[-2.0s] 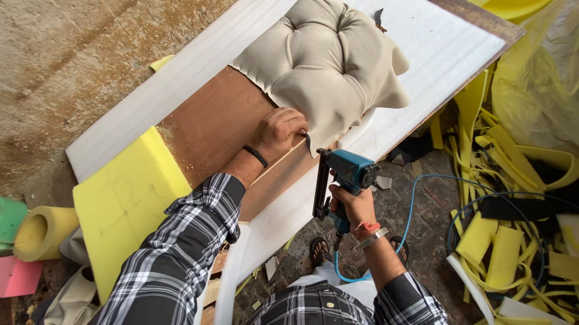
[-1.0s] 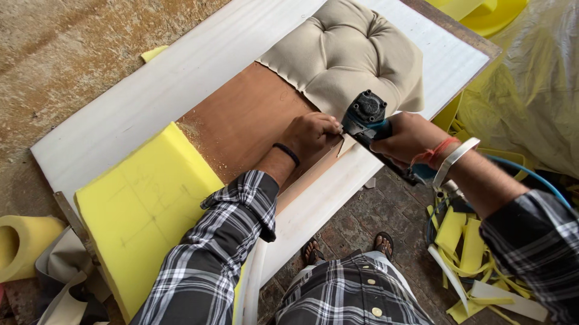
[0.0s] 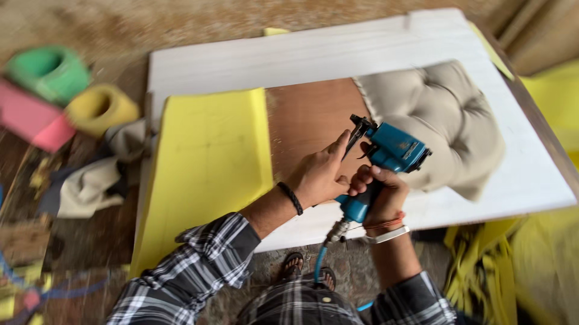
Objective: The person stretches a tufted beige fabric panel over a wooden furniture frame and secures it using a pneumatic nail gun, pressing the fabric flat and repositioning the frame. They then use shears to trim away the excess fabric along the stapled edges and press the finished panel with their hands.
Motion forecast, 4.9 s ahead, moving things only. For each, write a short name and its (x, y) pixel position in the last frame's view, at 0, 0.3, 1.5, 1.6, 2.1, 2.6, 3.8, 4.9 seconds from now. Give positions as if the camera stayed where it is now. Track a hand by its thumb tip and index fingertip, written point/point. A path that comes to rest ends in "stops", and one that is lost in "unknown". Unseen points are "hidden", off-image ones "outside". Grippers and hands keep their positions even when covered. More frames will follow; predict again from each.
teal pneumatic nail gun: (382, 162) (286, 132) (205, 129) (202, 125) (51, 128) (61, 114) (89, 122) (105, 132)
left hand: (346, 175)/(346, 127) (227, 180)/(217, 176) (115, 216)/(124, 215) (90, 214)/(100, 213) (56, 168)/(65, 167) (50, 92)/(54, 91) (84, 76)/(87, 78) (72, 66)/(76, 69)
right hand: (376, 168)/(369, 158) (284, 132)/(272, 117) (196, 118)/(199, 120) (194, 116)/(198, 118) (40, 129)/(52, 131) (53, 111)/(64, 114) (75, 119)/(95, 120) (95, 128)/(112, 128)

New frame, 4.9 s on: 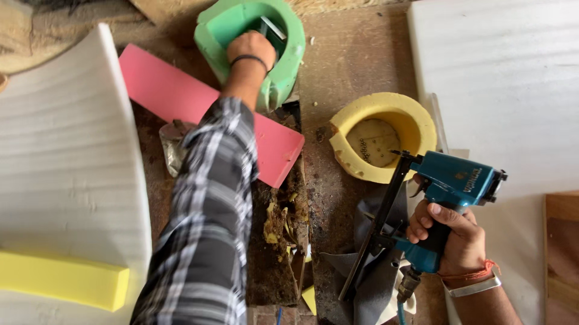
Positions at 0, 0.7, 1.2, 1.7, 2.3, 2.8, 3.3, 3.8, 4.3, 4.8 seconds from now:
teal pneumatic nail gun: (440, 206) outside outside outside outside outside outside outside outside outside
small bunch of staple strips: (270, 32) (472, 257) (477, 269) (477, 269) (477, 269) (477, 269) (477, 269) (477, 269) (477, 269) hidden
single long staple strip: hidden (340, 176) (340, 176) (322, 151) (320, 220) outside hidden hidden hidden hidden
left hand: (262, 34)/(259, 36) (476, 275)/(458, 264) (435, 255)/(428, 247) (322, 152)/(311, 152) (305, 214)/(300, 210) outside outside outside outside unknown
right hand: (436, 205)/(418, 183) outside outside outside/(522, 306) outside outside outside outside outside outside

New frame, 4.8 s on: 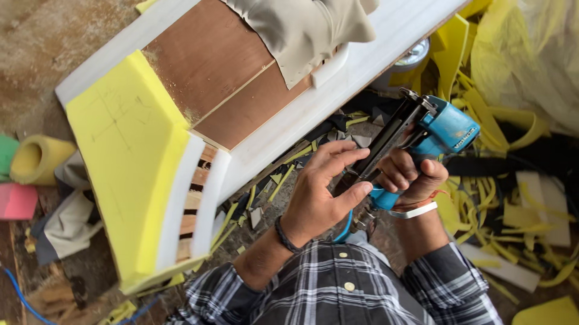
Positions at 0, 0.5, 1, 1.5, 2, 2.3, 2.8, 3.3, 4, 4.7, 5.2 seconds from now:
teal pneumatic nail gun: (427, 140) (402, 94) (370, 74) (373, 59) (356, 29) (348, 17) (312, 13) (346, 12) (359, 56) (301, 51) (297, 42)
left hand: (366, 186)/(364, 152) (344, 149)/(342, 139) (278, 125)/(275, 124) (244, 102)/(246, 98) (274, 63)/(273, 56) (274, 60)/(271, 51) (268, 50)/(295, 58) (300, 49)/(306, 55) (298, 5)/outside (294, 73)/(306, 64) (277, 62)/(292, 52)
right hand: (431, 165)/(408, 133) (412, 114)/(391, 95) (376, 92)/(357, 73) (376, 79)/(362, 61) (364, 41)/(346, 30) (357, 30)/(338, 19) (320, 29)/(299, 20) (335, 31)/(325, 17) (347, 71)/(350, 73) (281, 58)/(294, 72) (283, 51)/(295, 61)

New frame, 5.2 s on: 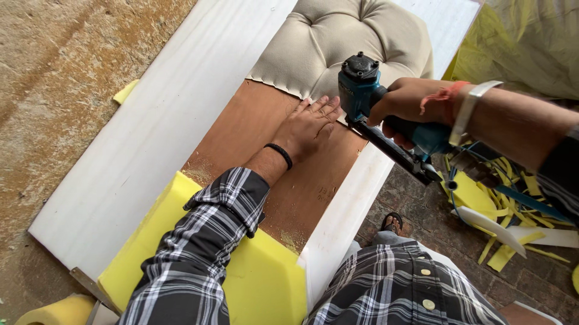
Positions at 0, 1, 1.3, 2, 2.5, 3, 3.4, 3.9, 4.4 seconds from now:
teal pneumatic nail gun: (380, 108) (338, 79) (418, 98) (425, 140) (435, 111) (453, 57) (393, 23) (390, 18) (390, 18)
left hand: (330, 126)/(339, 110) (274, 81)/(291, 89) (273, 84)/(289, 92) (289, 101)/(280, 92) (338, 131)/(305, 107) (352, 101)/(312, 86) (340, 86)/(301, 77) (320, 97)/(287, 103) (290, 156)/(271, 179)
right hand: (369, 123)/(383, 130) (329, 92)/(342, 97) (413, 127)/(411, 122) (421, 162)/(419, 154) (427, 133)/(433, 136) (441, 76)/(445, 80) (397, 46)/(390, 24) (320, 5)/(315, 4) (264, 93)/(233, 92)

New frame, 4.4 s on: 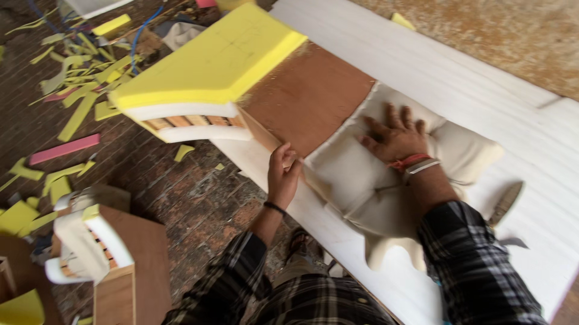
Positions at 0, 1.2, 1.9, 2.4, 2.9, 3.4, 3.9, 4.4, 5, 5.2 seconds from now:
wooden furniture frame with yellow foam: (306, 101) (307, 109) (353, 64) (379, 85) (339, 126) stops
tufted beige fabric panel: (398, 172) (396, 194) (368, 200) (346, 206) (361, 175) (354, 178) (358, 185) (365, 187) (356, 182) (358, 181)
left hand: (301, 158)/(289, 144) (248, 115)/(220, 119) (304, 17)/(286, 9) (350, 98)/(340, 68) (344, 198)/(355, 163) (332, 183)/(343, 181) (342, 212)/(348, 213) (331, 233)/(338, 230) (335, 216)/(340, 215) (338, 220)/(340, 217)
right hand: (360, 141)/(368, 118) (367, 102)/(395, 111) (434, 110)/(440, 132) (407, 166)/(433, 157) (408, 261)/(402, 251) (325, 240)/(332, 222) (343, 242)/(337, 225) (337, 262)/(330, 251) (330, 256)/(319, 262) (329, 257)/(319, 261)

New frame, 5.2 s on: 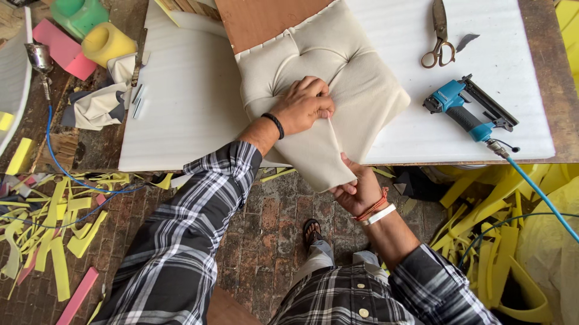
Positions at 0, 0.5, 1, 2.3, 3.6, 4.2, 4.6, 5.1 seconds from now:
teal pneumatic nail gun: (466, 107) (466, 107) (466, 107) (466, 107) (350, 149) (391, 142) (437, 121) (449, 122)
tufted beige fabric panel: (321, 88) (320, 92) (319, 96) (309, 80) (307, 81) (304, 77) stops
left hand: (330, 120)/(330, 116) (335, 144)/(330, 139) (334, 139)/(331, 135) (319, 127)/(315, 91) (313, 127)/(311, 94) (322, 129)/(312, 90) (355, 79)/(356, 49) (357, 85)/(358, 54)
right hand: (348, 154)/(344, 162) (352, 154)/(343, 151) (337, 159)/(337, 159) (409, 122)/(420, 102) (353, 163)/(337, 138) (396, 155)/(374, 130) (417, 140)/(419, 111) (376, 77)/(360, 89)

